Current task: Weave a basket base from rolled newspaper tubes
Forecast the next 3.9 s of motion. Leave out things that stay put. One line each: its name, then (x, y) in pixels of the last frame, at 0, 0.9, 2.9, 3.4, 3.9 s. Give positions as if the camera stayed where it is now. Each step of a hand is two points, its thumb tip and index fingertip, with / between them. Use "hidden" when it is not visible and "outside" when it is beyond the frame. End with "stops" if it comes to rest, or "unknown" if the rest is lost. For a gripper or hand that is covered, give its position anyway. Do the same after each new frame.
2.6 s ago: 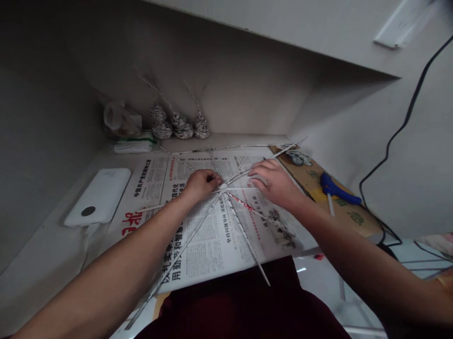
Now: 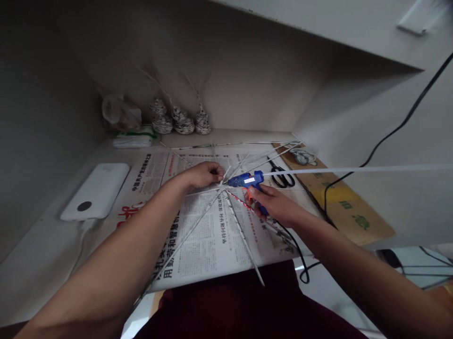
blue hot glue gun: (250, 181) (245, 183) hidden (359, 203) (339, 193)

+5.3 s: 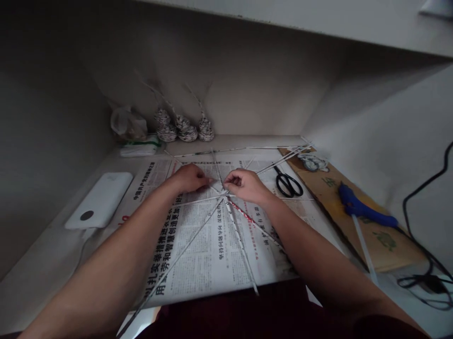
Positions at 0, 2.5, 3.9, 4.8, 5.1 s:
blue hot glue gun: (357, 206) (384, 180) (236, 203) (242, 197) (243, 193)
left hand: (216, 181)/(204, 189) (210, 184)/(209, 181) (214, 196)/(212, 182) stops
right hand: (226, 185)/(225, 185) (360, 193)/(351, 186) (239, 212)/(244, 216) (243, 209)/(246, 210) (243, 206)/(249, 211)

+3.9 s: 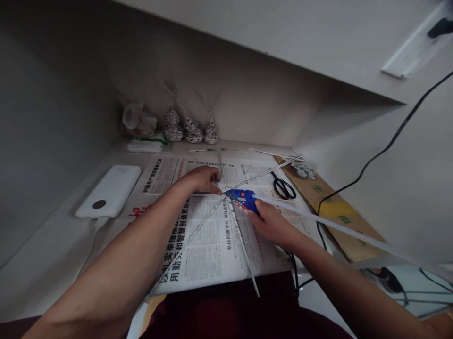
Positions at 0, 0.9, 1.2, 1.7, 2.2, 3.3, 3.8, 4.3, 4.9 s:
blue hot glue gun: (245, 199) (250, 194) (252, 191) (250, 193) (249, 194) (249, 195) (311, 185) (328, 195) (343, 204)
right hand: (246, 208)/(250, 212) (250, 205)/(251, 207) (250, 202)/(254, 208) (248, 203)/(253, 208) (248, 203)/(251, 207) (248, 205)/(249, 207) (303, 194)/(301, 192) unknown

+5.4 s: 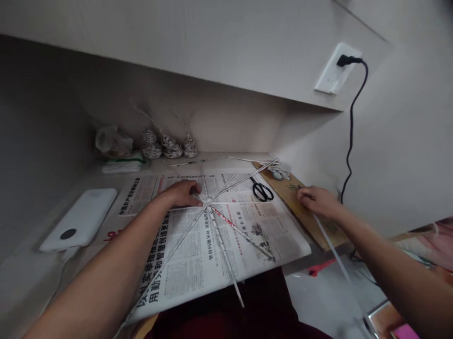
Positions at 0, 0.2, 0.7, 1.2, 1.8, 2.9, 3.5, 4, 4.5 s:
star-shaped newspaper tube basket base: (207, 203) (208, 204) (207, 201) (207, 201) (207, 201) (206, 199) (206, 190) (210, 191) (211, 195)
left hand: (201, 205)/(198, 194) (200, 206)/(198, 194) (212, 182)/(210, 181) (219, 184)/(220, 184) (220, 181)/(221, 184) (185, 181)/(182, 183) (207, 179)/(204, 188) (211, 195)/(208, 188) (213, 200)/(211, 190)
right hand: (302, 201)/(299, 204) (263, 196)/(263, 200) (217, 182)/(220, 183) (220, 186)/(223, 190) (221, 185)/(221, 190) (216, 201)/(218, 201) (217, 193)/(218, 192) (217, 192)/(215, 192) (225, 181)/(225, 182)

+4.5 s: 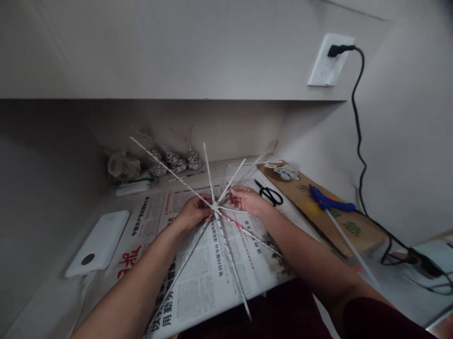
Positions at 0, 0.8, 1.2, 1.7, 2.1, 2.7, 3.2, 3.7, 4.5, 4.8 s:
right hand: (229, 191)/(229, 191) (224, 190)/(227, 185) (225, 192)/(228, 190) (226, 189)/(226, 189) (228, 188)/(229, 192) (221, 199)/(218, 197) (222, 199)/(216, 197) (218, 202)/(217, 202) (216, 203)/(215, 205) (216, 205)/(215, 205)

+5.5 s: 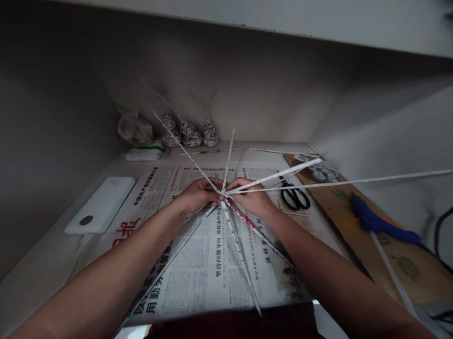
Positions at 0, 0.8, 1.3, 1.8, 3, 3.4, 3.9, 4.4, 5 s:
star-shaped newspaper tube basket base: (223, 195) (224, 197) (224, 197) (223, 197) (210, 196) (213, 200) (212, 200) stops
left hand: (229, 198)/(227, 187) (228, 197)/(227, 190) (228, 194)/(223, 189) (227, 191)/(222, 187) (212, 190)/(212, 188) (220, 196)/(215, 189) (218, 195)/(212, 190) stops
right hand: (228, 193)/(227, 192) (228, 193)/(230, 196) (227, 195)/(228, 196) (227, 191)/(228, 195) (216, 182)/(220, 192) (217, 185)/(220, 194) (229, 183)/(233, 184) (225, 191)/(223, 191) (228, 196)/(216, 195)

